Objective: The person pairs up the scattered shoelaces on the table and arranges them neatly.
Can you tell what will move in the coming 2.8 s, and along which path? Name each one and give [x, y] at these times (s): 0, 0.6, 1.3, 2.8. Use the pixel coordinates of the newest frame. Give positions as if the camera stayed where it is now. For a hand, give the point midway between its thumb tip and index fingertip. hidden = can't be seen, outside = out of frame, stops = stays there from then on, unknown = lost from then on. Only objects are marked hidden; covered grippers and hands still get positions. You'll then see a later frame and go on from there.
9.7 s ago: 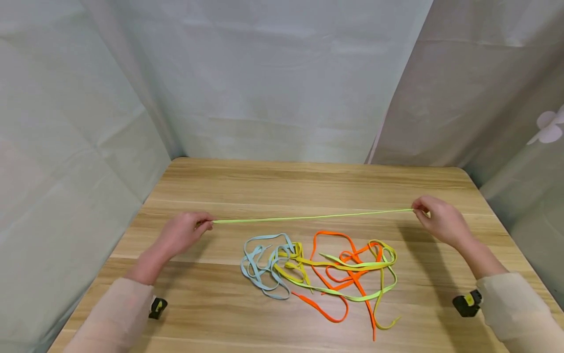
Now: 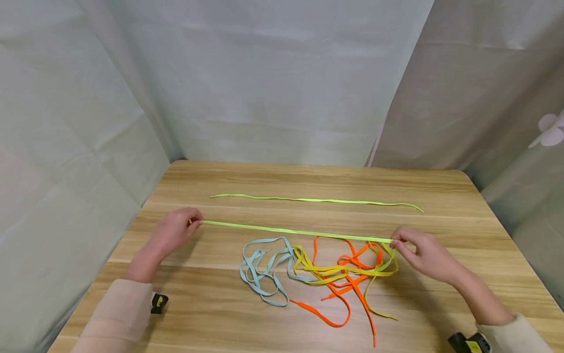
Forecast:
neon green shoelace: [313, 233] [307, 228] [307, 228] [312, 204]
left hand: [190, 224] [174, 225] [178, 224] [198, 199]
right hand: [384, 248] [408, 238] [413, 232] [406, 207]

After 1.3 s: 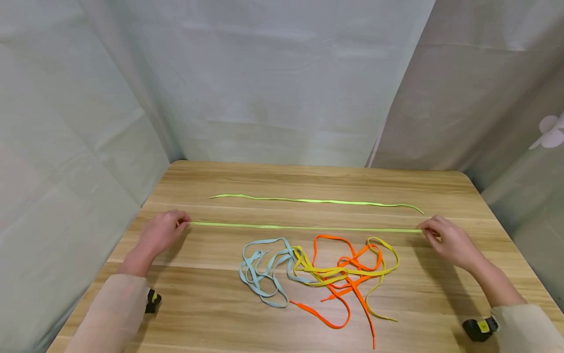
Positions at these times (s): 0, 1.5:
neon green shoelace: [307, 228] [312, 204]
left hand: [178, 224] [198, 199]
right hand: [413, 233] [406, 208]

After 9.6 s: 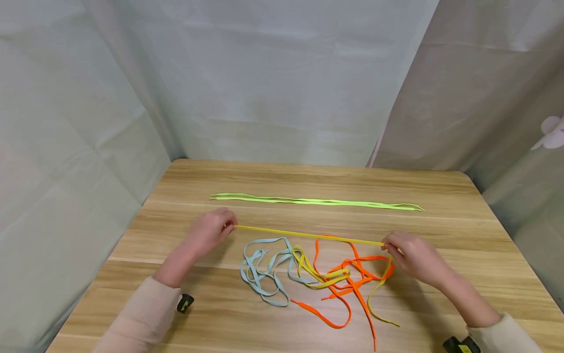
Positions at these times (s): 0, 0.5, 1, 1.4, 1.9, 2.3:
yellow shoelace: [310, 235] [306, 233] [308, 230] [311, 229] [310, 224] [312, 217]
left hand: [225, 227] [205, 228] [192, 227] [188, 226] [187, 220] [192, 211]
right hand: [376, 250] [389, 245] [406, 239] [415, 235] [415, 229] [414, 222]

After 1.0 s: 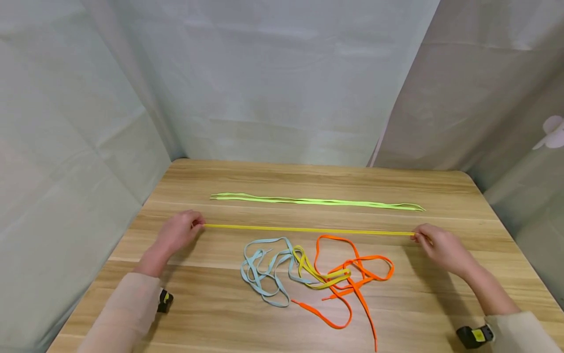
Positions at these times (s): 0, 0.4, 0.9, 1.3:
yellow shoelace: [308, 230] [312, 229] [311, 224] [313, 217]
left hand: [192, 227] [188, 226] [188, 220] [192, 211]
right hand: [407, 239] [416, 235] [416, 229] [416, 222]

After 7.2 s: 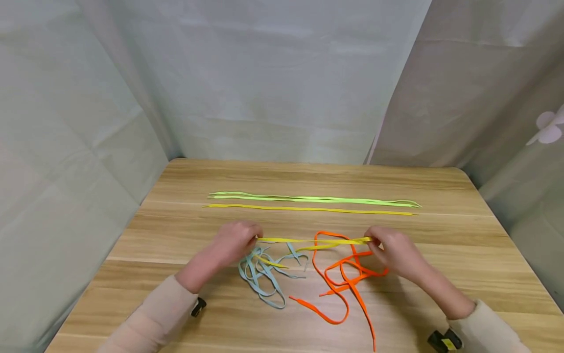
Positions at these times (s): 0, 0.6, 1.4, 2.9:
yellow shoelace: [310, 243] [309, 233] [308, 225] [310, 218]
left hand: [247, 237] [225, 231] [198, 224] [188, 214]
right hand: [358, 243] [375, 236] [400, 226] [415, 220]

